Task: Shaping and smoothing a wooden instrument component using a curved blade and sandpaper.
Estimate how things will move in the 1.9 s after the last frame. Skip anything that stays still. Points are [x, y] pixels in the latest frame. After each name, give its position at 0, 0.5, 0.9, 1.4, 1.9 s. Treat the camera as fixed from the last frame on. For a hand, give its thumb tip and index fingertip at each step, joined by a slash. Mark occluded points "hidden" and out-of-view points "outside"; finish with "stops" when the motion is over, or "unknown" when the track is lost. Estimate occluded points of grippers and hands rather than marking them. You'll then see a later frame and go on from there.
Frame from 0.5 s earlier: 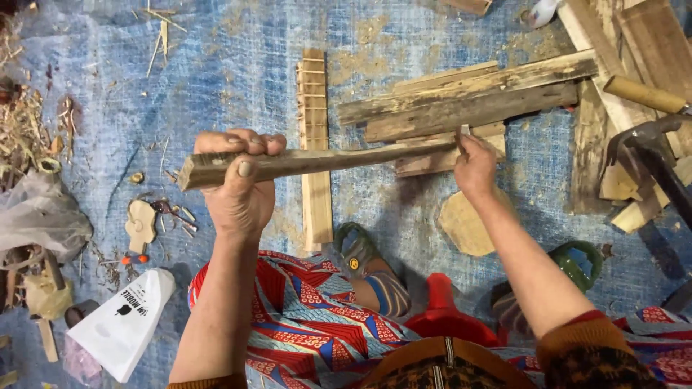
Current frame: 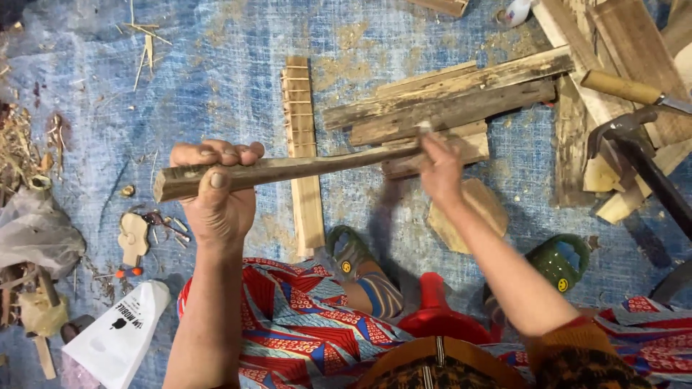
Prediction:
long tapered wooden piece: [290, 168] [292, 168] [291, 148] [297, 158] [288, 148]
small folded sandpaper: [425, 130] [432, 127] [469, 148] [463, 137] [435, 138]
left hand: [224, 172]/[207, 159] [238, 176]/[219, 162] [231, 131]/[211, 106] [246, 146]/[227, 122] [270, 136]/[195, 108]
right hand: [429, 159]/[421, 141] [436, 159]/[427, 139] [468, 163]/[464, 148] [468, 155]/[461, 138] [436, 160]/[437, 137]

